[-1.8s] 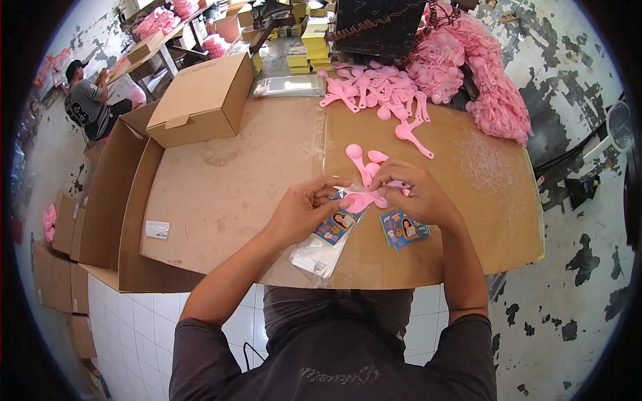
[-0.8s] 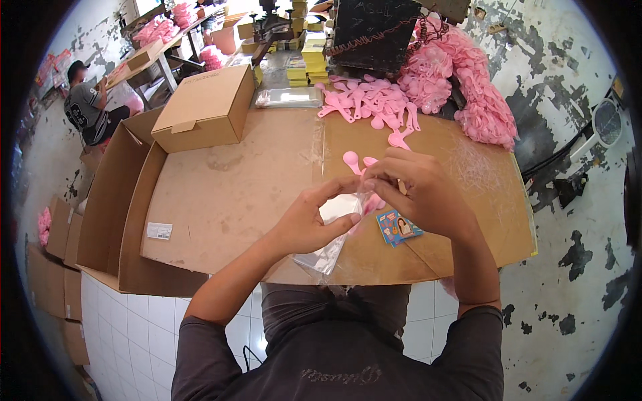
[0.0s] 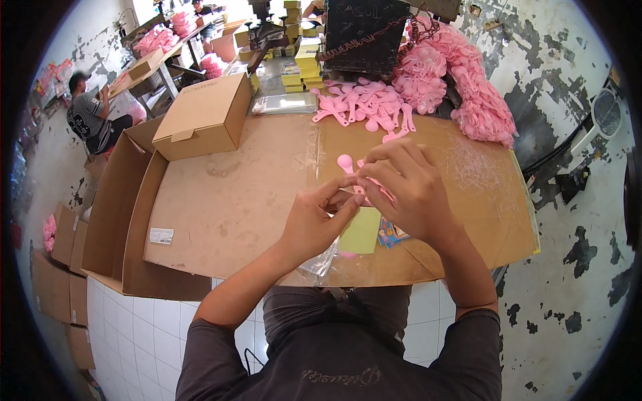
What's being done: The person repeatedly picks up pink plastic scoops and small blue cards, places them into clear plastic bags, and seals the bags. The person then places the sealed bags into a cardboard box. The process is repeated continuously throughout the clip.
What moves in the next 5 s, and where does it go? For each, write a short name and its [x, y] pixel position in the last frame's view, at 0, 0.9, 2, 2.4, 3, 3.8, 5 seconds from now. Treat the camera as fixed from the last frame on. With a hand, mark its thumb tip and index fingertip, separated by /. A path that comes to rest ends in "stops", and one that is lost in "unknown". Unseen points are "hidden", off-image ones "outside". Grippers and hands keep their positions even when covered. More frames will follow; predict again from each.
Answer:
pink plastic scoop: [349, 252] [330, 237] [337, 230] [346, 221] [344, 227] [349, 230] [132, 188]
blue picture card with yellow back: [360, 231] [339, 215] [343, 206] [351, 201] [353, 206] [354, 208] hidden
clear plastic bag: [358, 227] [338, 212] [342, 203] [351, 201] [352, 206] [354, 209] [132, 188]
left hand: [357, 202]/[360, 185] [337, 189]/[337, 168] [330, 173]/[332, 166] [335, 175]/[336, 162] [336, 187]/[339, 182] [337, 192]/[342, 186] [267, 195]/[265, 183]
right hand: [369, 183]/[371, 172] [483, 157]/[479, 146] [427, 146]/[422, 136] [361, 192]/[353, 181] [368, 187]/[362, 181] [369, 190]/[362, 186] [404, 221]/[403, 209]

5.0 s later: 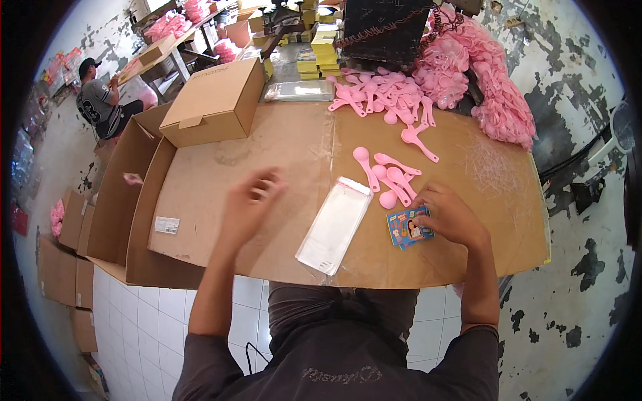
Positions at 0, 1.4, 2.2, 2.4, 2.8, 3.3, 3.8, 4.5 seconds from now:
pink plastic scoop: [419, 143] [419, 143] [419, 143] [419, 143] [410, 145] [372, 180] [367, 192] [357, 212]
blue picture card with yellow back: [410, 226] [375, 202] [360, 198] [343, 219] [338, 208] [338, 207] [345, 213] hidden
clear plastic bag: [335, 226] [330, 229] [342, 220] [341, 217] [338, 208] [339, 209] [345, 214] [350, 206]
left hand: [275, 187]/[274, 174] [344, 206]/[348, 187] [353, 202]/[354, 179] [352, 194]/[353, 173] [349, 186]/[350, 168] [346, 188]/[351, 172] [355, 198]/[360, 183] [349, 192]/[359, 172]
right hand: [419, 221]/[418, 208] [392, 189]/[386, 180] [377, 183]/[375, 179] [371, 204]/[369, 195] [420, 149]/[419, 141] [388, 180]/[382, 170] [378, 191]/[369, 176] [375, 197]/[374, 193]

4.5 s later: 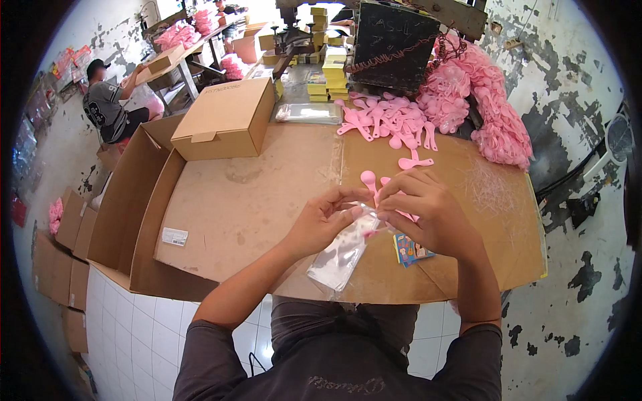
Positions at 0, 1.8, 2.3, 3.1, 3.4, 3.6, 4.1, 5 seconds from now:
pink plastic scoop: [371, 232] hidden hidden [376, 274] [377, 280] [378, 277] [373, 266] hidden
blue picture card with yellow back: hidden [366, 240] [383, 243] [380, 244] [380, 251] [379, 248] [375, 240] hidden
clear plastic bag: [362, 226] [365, 235] [382, 240] [379, 246] [379, 253] [378, 251] [374, 244] hidden
left hand: [361, 213]/[369, 195] [363, 217]/[366, 199] [381, 212]/[382, 190] [365, 221]/[369, 214] [359, 231]/[365, 224] [356, 225]/[364, 218] [359, 229]/[364, 211] [337, 222]/[329, 212]
right hand: [386, 218]/[386, 215] [503, 201]/[502, 194] [406, 233]/[402, 206] [394, 222]/[389, 214] [401, 225]/[393, 218] [403, 227]/[394, 222] [390, 245]/[383, 219] [422, 242]/[419, 226]

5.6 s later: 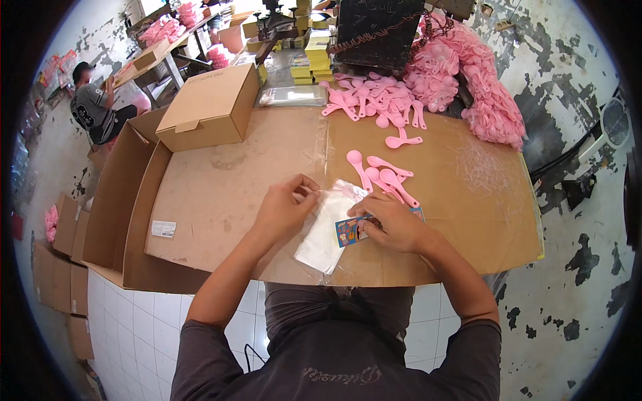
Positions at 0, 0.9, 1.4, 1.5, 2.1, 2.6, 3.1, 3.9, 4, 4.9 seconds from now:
pink plastic scoop: [402, 141] [402, 141] [402, 141] [400, 140] [371, 187] [349, 221] [343, 247] hidden hidden [325, 267]
blue picture card with yellow back: [356, 230] [367, 224] [331, 229] [334, 228] [331, 230] [328, 255] [342, 265] [356, 247] [358, 246] [345, 240]
clear plastic bag: [328, 225] [332, 233] [332, 227] [335, 224] [333, 229] [334, 246] [337, 250] [354, 235] [355, 235] [344, 234]
left hand: [313, 197]/[313, 193] [351, 222]/[350, 192] [337, 205]/[333, 184] [338, 201]/[336, 183] [337, 205]/[335, 186] [346, 211]/[349, 195] [349, 218]/[361, 199] [367, 212]/[366, 180] [363, 217]/[359, 181] [355, 216]/[354, 186]
right hand: [365, 225]/[358, 216] [372, 213]/[362, 197] [370, 195]/[364, 186] [406, 147]/[399, 138] [386, 192]/[370, 176] [370, 208]/[346, 191] [366, 228]/[357, 220] [377, 191]/[377, 175] [371, 193]/[371, 177] [433, 194]/[428, 188]

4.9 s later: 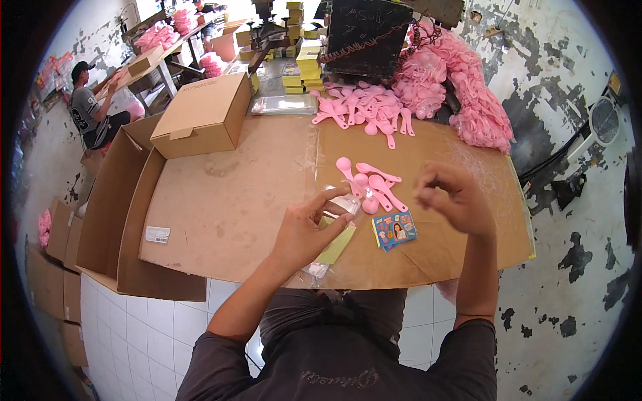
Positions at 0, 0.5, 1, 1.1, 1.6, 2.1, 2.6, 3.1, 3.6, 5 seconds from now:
blue picture card with yellow back: [336, 242] [347, 243] [336, 237] [327, 231] [349, 235] [353, 229] [352, 235] [349, 235] [347, 234] hidden
clear plastic bag: [335, 239] [344, 241] [335, 233] [328, 228] [348, 233] [352, 230] [351, 236] [349, 238] [346, 236] hidden
blue picture card with yellow back: [395, 230] [395, 230] [395, 230] [395, 230] [395, 230] [395, 230] [395, 230] [395, 230] [395, 230] [368, 227]
left hand: [345, 220]/[344, 192] [359, 227]/[355, 189] [344, 216]/[339, 189] [336, 212]/[331, 188] [353, 210]/[353, 205] [338, 219]/[339, 209] [331, 215]/[333, 207] [324, 222]/[331, 214] [327, 218]/[330, 210] [314, 209]/[307, 206]
right hand: [420, 198]/[416, 191] [366, 198]/[369, 186] [449, 167]/[444, 168] [485, 154]/[477, 149] [401, 204]/[396, 186] [367, 213]/[364, 209] [369, 211]/[363, 207] [372, 214]/[362, 211] [362, 222]/[357, 200] [382, 227]/[381, 218]

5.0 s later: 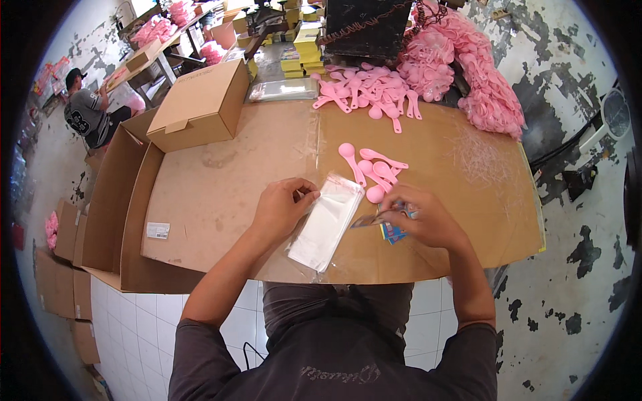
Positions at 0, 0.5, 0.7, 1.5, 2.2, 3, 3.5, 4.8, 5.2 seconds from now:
pink plastic scoop: [383, 158] [383, 158] [383, 158] [383, 158] [378, 162] [344, 209] [347, 214] [330, 240] [342, 231]
blue picture card with yellow back: [373, 219] [346, 211] [362, 185] [303, 223] [317, 209] [331, 208] hidden [327, 215] [341, 202]
clear plastic bag: [323, 223] [319, 218] [321, 216] [319, 223] [327, 207] [341, 212] [344, 198] [342, 213] [348, 194]
left hand: [317, 198]/[310, 195] [303, 180]/[305, 170] [318, 190]/[319, 176] [328, 197]/[326, 177] [334, 181]/[335, 168] [350, 196]/[357, 186] [335, 187]/[347, 166] [339, 184]/[342, 162] [340, 168]/[341, 147]
right hand: [388, 218]/[388, 209] [364, 215]/[361, 206] [374, 190]/[373, 176] [349, 212]/[343, 200] [385, 164]/[379, 158] [370, 189]/[339, 167] [366, 185]/[361, 179] [454, 159]/[452, 166] [492, 151]/[488, 132]

